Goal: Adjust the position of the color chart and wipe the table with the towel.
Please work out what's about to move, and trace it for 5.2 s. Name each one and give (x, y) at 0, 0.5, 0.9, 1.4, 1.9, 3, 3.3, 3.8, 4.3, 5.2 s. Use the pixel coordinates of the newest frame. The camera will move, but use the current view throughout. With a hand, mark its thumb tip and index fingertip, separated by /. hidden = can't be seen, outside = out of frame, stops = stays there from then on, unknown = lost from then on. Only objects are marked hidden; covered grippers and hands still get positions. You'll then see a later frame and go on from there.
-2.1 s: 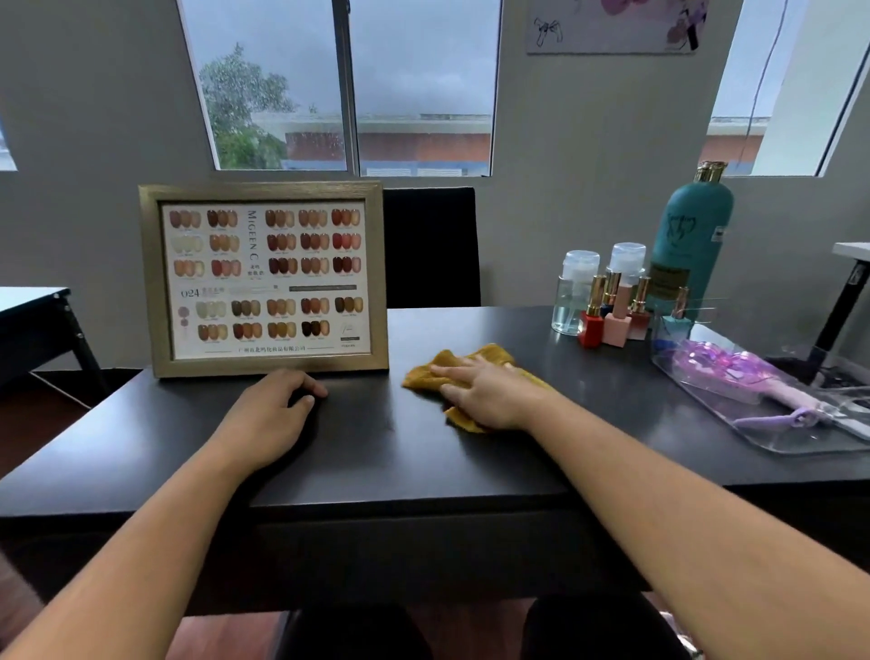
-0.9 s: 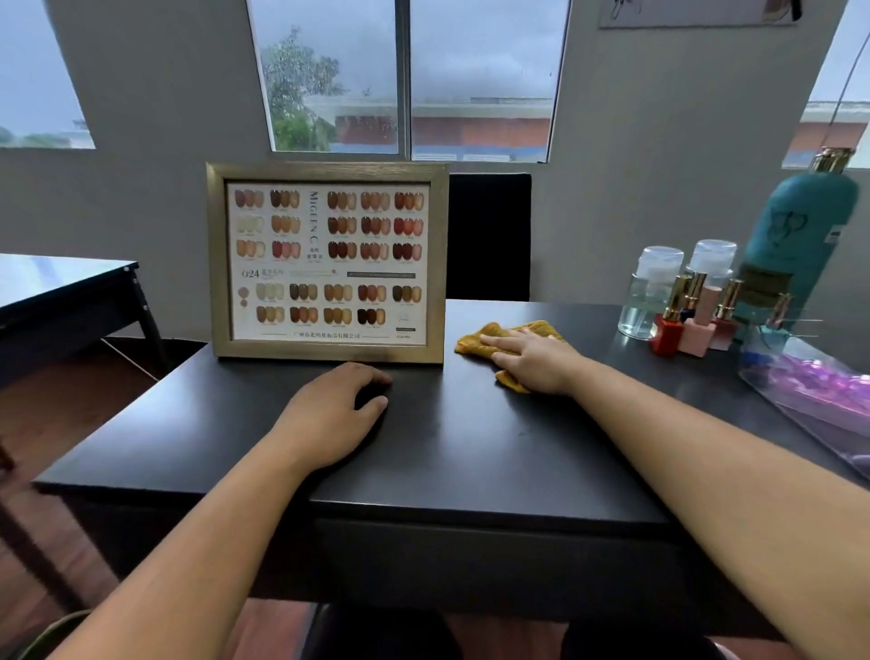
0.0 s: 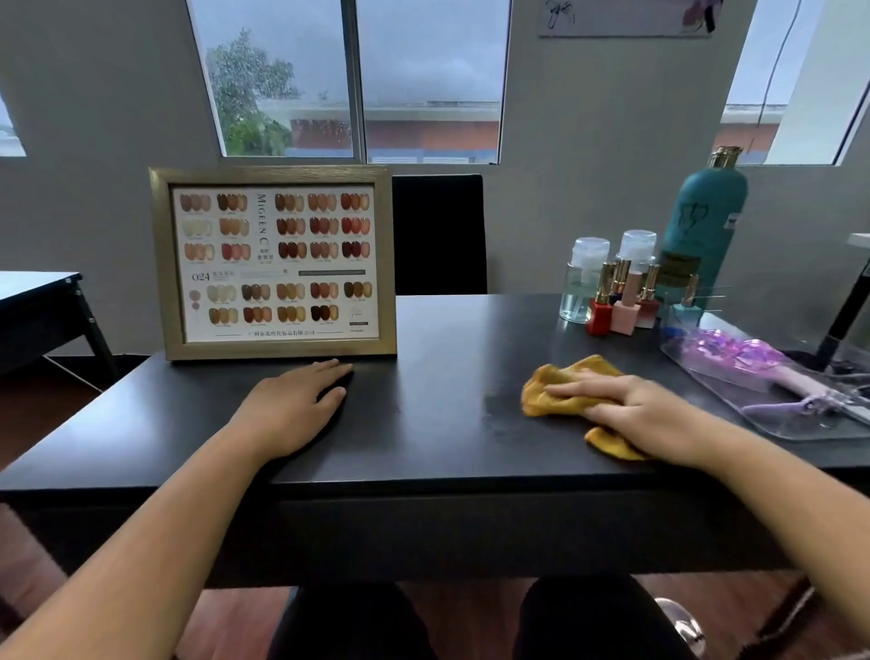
yellow towel: (578, 395) (413, 399) (451, 417) (295, 413) (372, 399) (135, 411) (218, 397) (139, 426) (423, 392) (559, 362)
left hand: (343, 382)/(354, 355) (313, 373)/(339, 363) (470, 373)/(440, 344) (319, 407)/(324, 376) (398, 404)/(383, 372) (155, 406)/(170, 385) (252, 393)/(235, 380) (147, 426)/(170, 400) (439, 398)/(437, 370) (317, 391)/(304, 361)
right hand: (577, 413)/(537, 390) (378, 409)/(370, 375) (511, 370)/(495, 356) (512, 367)/(493, 362) (507, 366)/(492, 368) (513, 366)/(500, 360) (511, 361)/(490, 359) (500, 362)/(484, 370) (505, 366)/(489, 370) (526, 360)/(534, 339)

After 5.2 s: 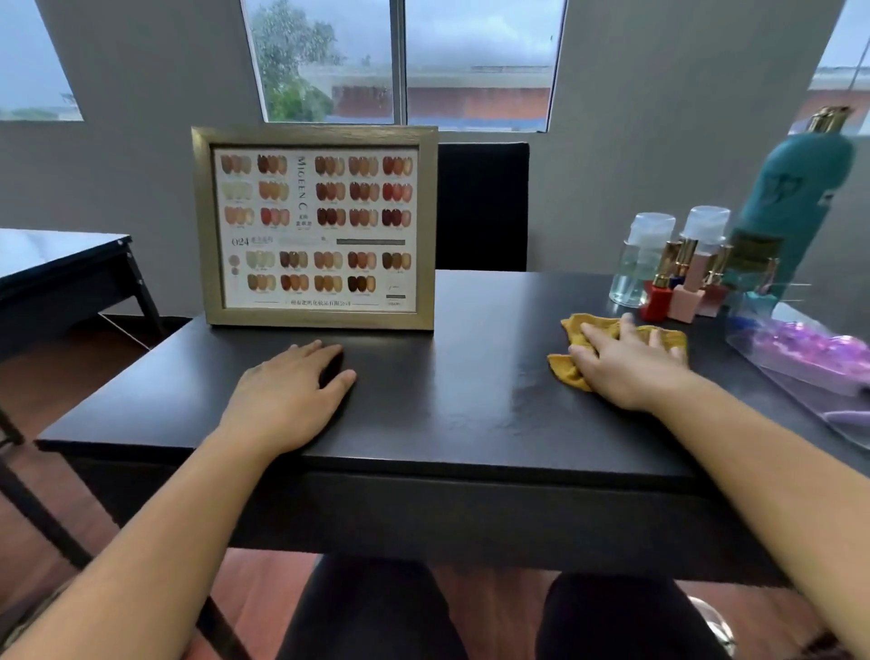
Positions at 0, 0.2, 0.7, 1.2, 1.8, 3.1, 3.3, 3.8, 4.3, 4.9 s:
yellow towel: (609, 348) (500, 353) (661, 366) (551, 415) (457, 382) (314, 333) (252, 343) (239, 377) (241, 383) (237, 386)
left hand: (352, 365)/(340, 333) (349, 366)/(340, 335) (351, 365)/(342, 333) (352, 365)/(342, 334) (353, 365)/(342, 334) (264, 331)/(256, 310) (187, 323)/(169, 305) (172, 362)/(171, 315) (181, 355)/(181, 330) (174, 367)/(180, 349)
right hand: (572, 345)/(582, 323) (473, 357)/(465, 327) (637, 366)/(638, 340) (567, 422)/(517, 390) (429, 393)/(423, 352) (306, 293)/(304, 285) (262, 307)/(262, 297) (253, 360)/(261, 297) (267, 368)/(254, 309) (262, 351)/(265, 306)

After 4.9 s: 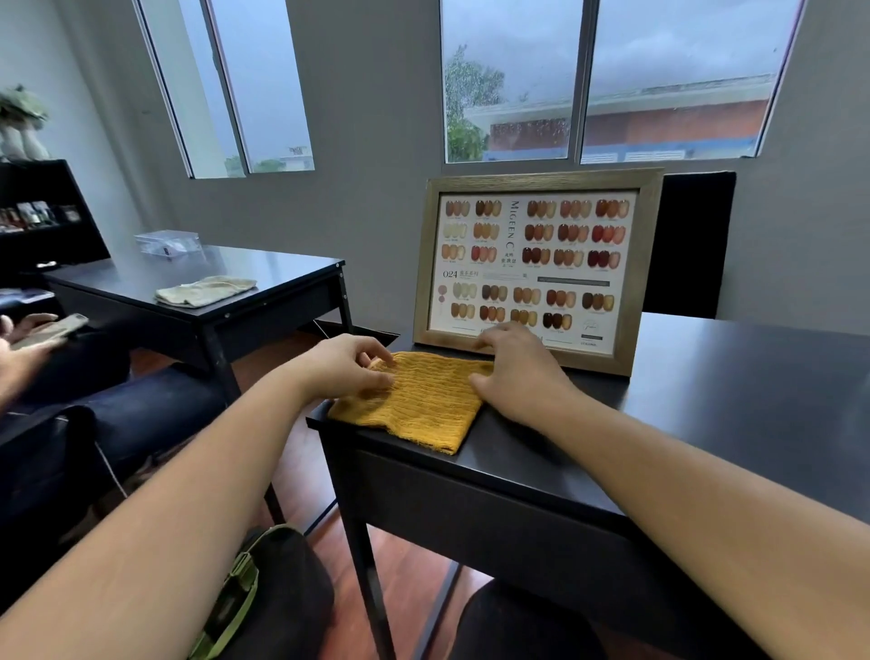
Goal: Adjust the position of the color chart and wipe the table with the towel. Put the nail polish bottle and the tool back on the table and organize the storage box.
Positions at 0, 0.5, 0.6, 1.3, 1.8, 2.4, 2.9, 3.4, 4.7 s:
yellow towel: (419, 397) (427, 400) (429, 399) (436, 391) (436, 391) hidden hidden hidden hidden
left hand: (395, 377)/(397, 362) (417, 369)/(420, 342) (420, 379)/(422, 354) (546, 320)/(544, 287) outside outside outside outside outside
right hand: (468, 374)/(472, 334) (436, 391)/(447, 349) (435, 405)/(451, 363) (591, 348)/(588, 317) outside outside outside outside outside

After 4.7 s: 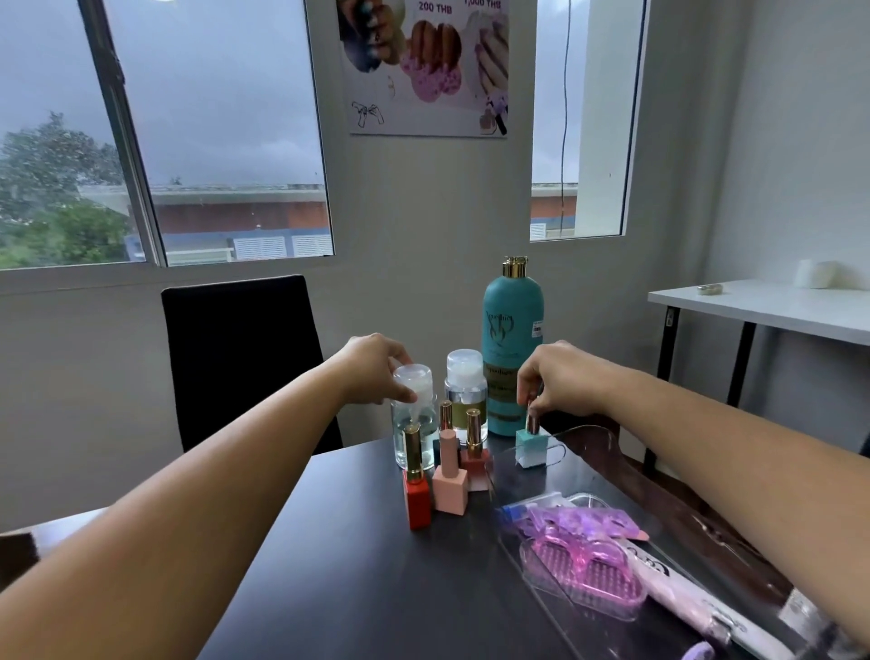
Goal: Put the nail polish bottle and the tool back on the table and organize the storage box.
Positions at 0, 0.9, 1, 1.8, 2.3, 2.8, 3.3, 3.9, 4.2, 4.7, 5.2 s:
clear pump bottle with bluish liquid: (413, 412) (427, 402) (427, 401) (437, 421) stops
teal nail polish bottle: (531, 445) (538, 424) stops
dusty rose nail polish bottle: (474, 463) (474, 463) (474, 463) (475, 464) (509, 436) (514, 428) stops
dark blue nail polish bottle: (443, 429) (443, 429) (443, 429) (448, 425) (472, 446) (492, 435) stops
red nail polish bottle: (417, 494) (417, 494) (417, 494) (417, 494) (417, 494) (417, 494) (417, 494) (417, 494) (418, 496) (425, 474) (445, 453)
pale pink nail polish bottle: (450, 484) (450, 484) (450, 484) (450, 484) (450, 484) (450, 484) (450, 484) (450, 484) (450, 484) (465, 463) (472, 444)
left hand: (418, 401)/(413, 371) (438, 387)/(420, 360) (440, 385)/(419, 354) (453, 410)/(451, 399) (475, 403)/(470, 397) (497, 404)/(489, 391) (502, 400)/(494, 388) (452, 375)/(442, 366) (431, 441)/(416, 429) (428, 426)/(425, 418) (438, 403)/(446, 399)
right hand: (528, 411)/(522, 406) (539, 392)/(530, 386) (538, 391)/(529, 387) (467, 423)/(467, 415) (502, 399)/(500, 391) (509, 389)/(504, 380) (511, 387)/(505, 379) (484, 385)/(477, 370) (444, 442)/(441, 423) (456, 425)/(454, 417) (469, 402)/(460, 397)

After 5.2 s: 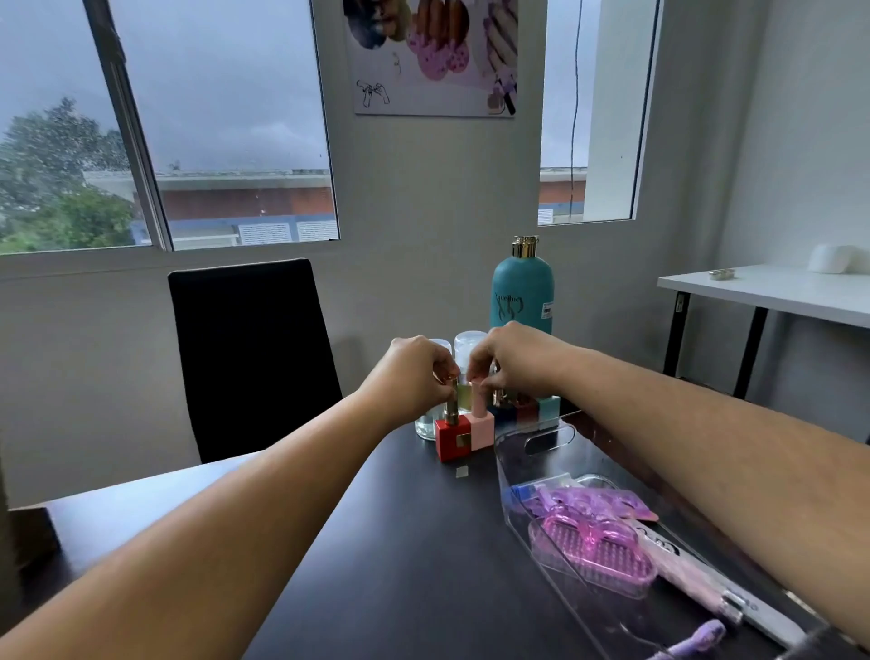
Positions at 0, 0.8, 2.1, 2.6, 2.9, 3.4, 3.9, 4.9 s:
purple toe separator: (602, 501) (602, 501) (613, 513) (622, 490) (639, 512) (560, 577) stops
purple toe separator: (555, 501) (555, 501) hidden hidden hidden hidden hidden (453, 585)
left hand: (446, 384)/(455, 381) (452, 385)/(457, 376) (554, 508)/(536, 456) (535, 495)/(527, 455) (525, 499)/(521, 459) (523, 495)/(512, 438) (453, 498)/(449, 451) (403, 516)/(406, 455)
right hand: (478, 383)/(468, 378) (475, 381)/(466, 376) (593, 507)/(572, 484) (601, 498)/(615, 486) (609, 496)/(614, 480) (552, 510)/(551, 507) (480, 524)/(488, 518) (438, 544)/(460, 545)

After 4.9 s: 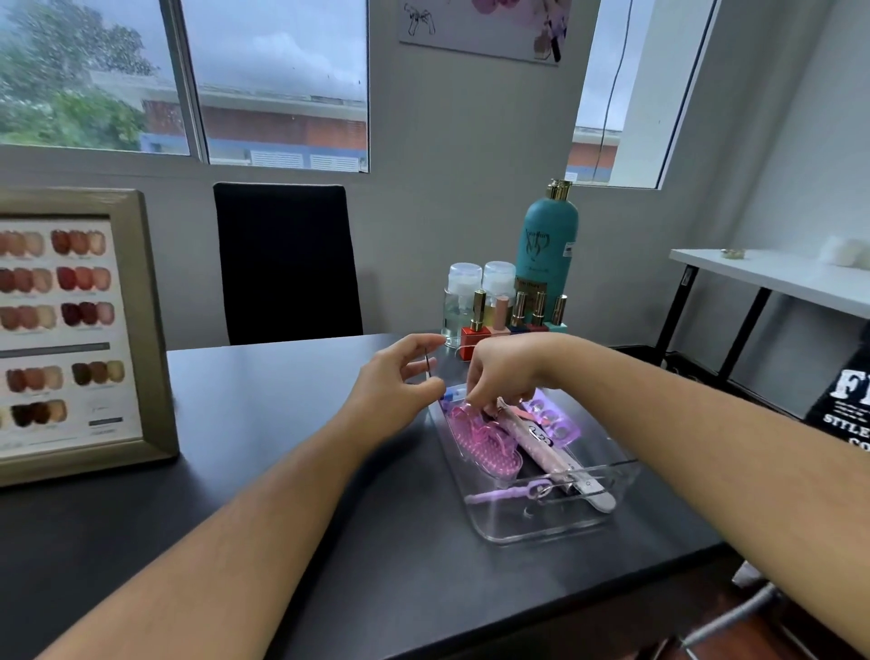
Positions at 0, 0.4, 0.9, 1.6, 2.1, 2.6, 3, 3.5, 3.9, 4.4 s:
pink nail brush: (483, 441) (483, 441) (483, 441) (483, 441) (483, 444) (499, 380) (467, 383) stops
purple toe separator: (487, 406) (487, 390) (580, 463) stops
small clear tube with blue cap: (454, 395) (454, 395) (454, 395) (474, 372) (534, 440) stops
right hand: (463, 406)/(478, 412) (470, 402)/(487, 405) (487, 376)/(492, 378) (468, 380)/(476, 372) (467, 429)/(499, 424) (486, 374)/(496, 365) (464, 372)/(461, 362) (469, 385)/(475, 372) (502, 385)/(525, 375) (525, 412)/(554, 402)

